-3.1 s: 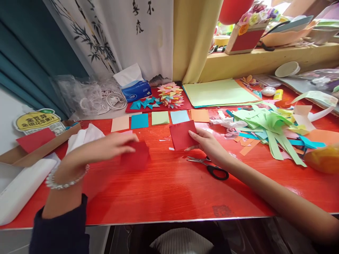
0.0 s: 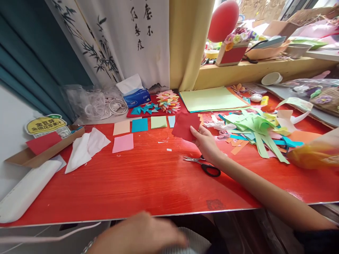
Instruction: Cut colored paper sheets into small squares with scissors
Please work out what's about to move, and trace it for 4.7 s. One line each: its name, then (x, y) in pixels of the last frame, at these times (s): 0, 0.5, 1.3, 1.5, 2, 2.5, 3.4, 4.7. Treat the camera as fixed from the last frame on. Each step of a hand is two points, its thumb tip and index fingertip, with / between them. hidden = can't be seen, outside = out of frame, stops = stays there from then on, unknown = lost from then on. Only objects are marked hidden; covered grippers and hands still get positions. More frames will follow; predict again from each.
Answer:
red paper squares: (185, 126) (177, 133) (176, 138) (178, 137) (174, 141) (172, 144) (144, 141) hidden
right hand: (192, 126)/(187, 126) (184, 135)/(181, 130) (182, 141)/(178, 131) (185, 141)/(181, 136) (184, 144)/(180, 139) (181, 145)/(177, 142) (170, 163)/(167, 154) (204, 104)/(202, 99)

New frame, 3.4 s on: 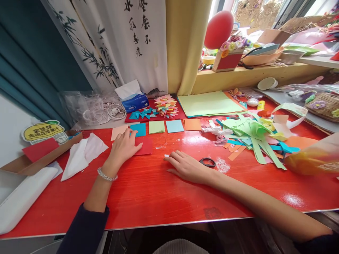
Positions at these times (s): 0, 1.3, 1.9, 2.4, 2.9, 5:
light green paper sheet: (208, 104) (208, 104) (206, 95) (207, 94) (215, 79) hidden
stack of colored paper sheets: (212, 109) (212, 109) (212, 109) (212, 109) (212, 109) (215, 79)
left hand: (141, 142)/(139, 132) (192, 109)/(191, 106) (192, 112)/(191, 110) (196, 116)/(195, 111) (198, 112)/(201, 105) (201, 64)/(204, 63)
right hand: (168, 169)/(165, 160) (202, 109)/(200, 104) (214, 97)/(208, 98) (216, 97)/(210, 99) (237, 80)/(230, 74) unknown

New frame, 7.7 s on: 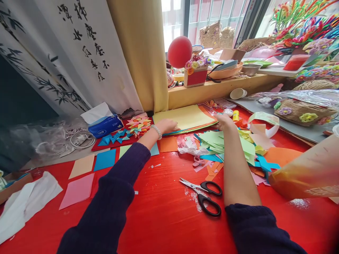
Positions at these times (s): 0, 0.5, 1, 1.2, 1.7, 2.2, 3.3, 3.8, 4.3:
pale yellow paper sheet: (183, 117) (183, 118) (186, 113) (186, 114) (184, 106) (181, 115) (180, 114) (204, 81) (180, 187)
left hand: (179, 130)/(175, 128) (177, 131)/(174, 126) (171, 123)/(183, 119) (175, 129)/(177, 123) (174, 126)/(173, 122) (176, 127)/(174, 118) (173, 128)/(172, 123) (165, 92)/(174, 91) (89, 151)/(112, 146)

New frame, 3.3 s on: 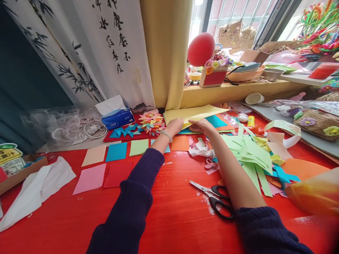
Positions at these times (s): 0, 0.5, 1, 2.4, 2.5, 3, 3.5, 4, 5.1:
pale yellow paper sheet: (193, 114) (230, 81) (201, 188) (175, 251) (174, 253) outside outside (183, 251) (183, 200)
crumpled white tissue: (201, 150) (201, 150) (201, 150) (201, 150) (201, 150) (201, 150) (212, 134) (241, 138) (236, 172)
left hand: (185, 127)/(184, 122) (187, 90)/(195, 90) (121, 142)/(145, 139) (133, 210)/(153, 203) (135, 241)/(155, 236) outside outside outside (179, 188)/(185, 178)
right hand: (189, 120)/(188, 122) (192, 116)/(193, 125) (195, 118)/(192, 120) outside/(185, 234) outside/(184, 231) (210, 194)/(198, 175) (219, 140)/(213, 136) (249, 157)/(238, 145) outside

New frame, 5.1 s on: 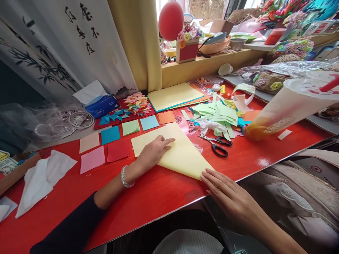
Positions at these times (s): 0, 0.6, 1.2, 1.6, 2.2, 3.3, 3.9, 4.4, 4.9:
left hand: (170, 147)/(173, 140) (190, 178)/(196, 164) (190, 179)/(196, 163) (190, 179)/(196, 164) (191, 179)/(197, 164) (190, 178)/(199, 165) (190, 177)/(198, 165) (197, 187)/(197, 163) (198, 206)/(192, 179)
right hand: (212, 193)/(201, 178) (210, 190)/(203, 176) (212, 190)/(205, 175) (212, 191)/(205, 176) (214, 191)/(207, 177) (214, 191)/(206, 178) (199, 188)/(192, 176) (198, 190)/(192, 176) (196, 198)/(194, 177)

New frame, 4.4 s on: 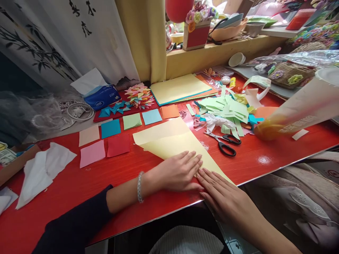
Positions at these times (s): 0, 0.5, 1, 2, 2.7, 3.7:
pale yellow paper sheet: (176, 145) (177, 148) (176, 149) (179, 151) (176, 151) (174, 152)
left hand: (202, 188)/(202, 162) (202, 207)/(197, 178) (156, 172)/(149, 157) (153, 172)/(148, 158) stops
right hand: (202, 191)/(197, 176) (200, 199)/(199, 177) (205, 197)/(200, 179) (232, 208)/(219, 190) (204, 199)/(194, 179) (242, 203)/(224, 189)

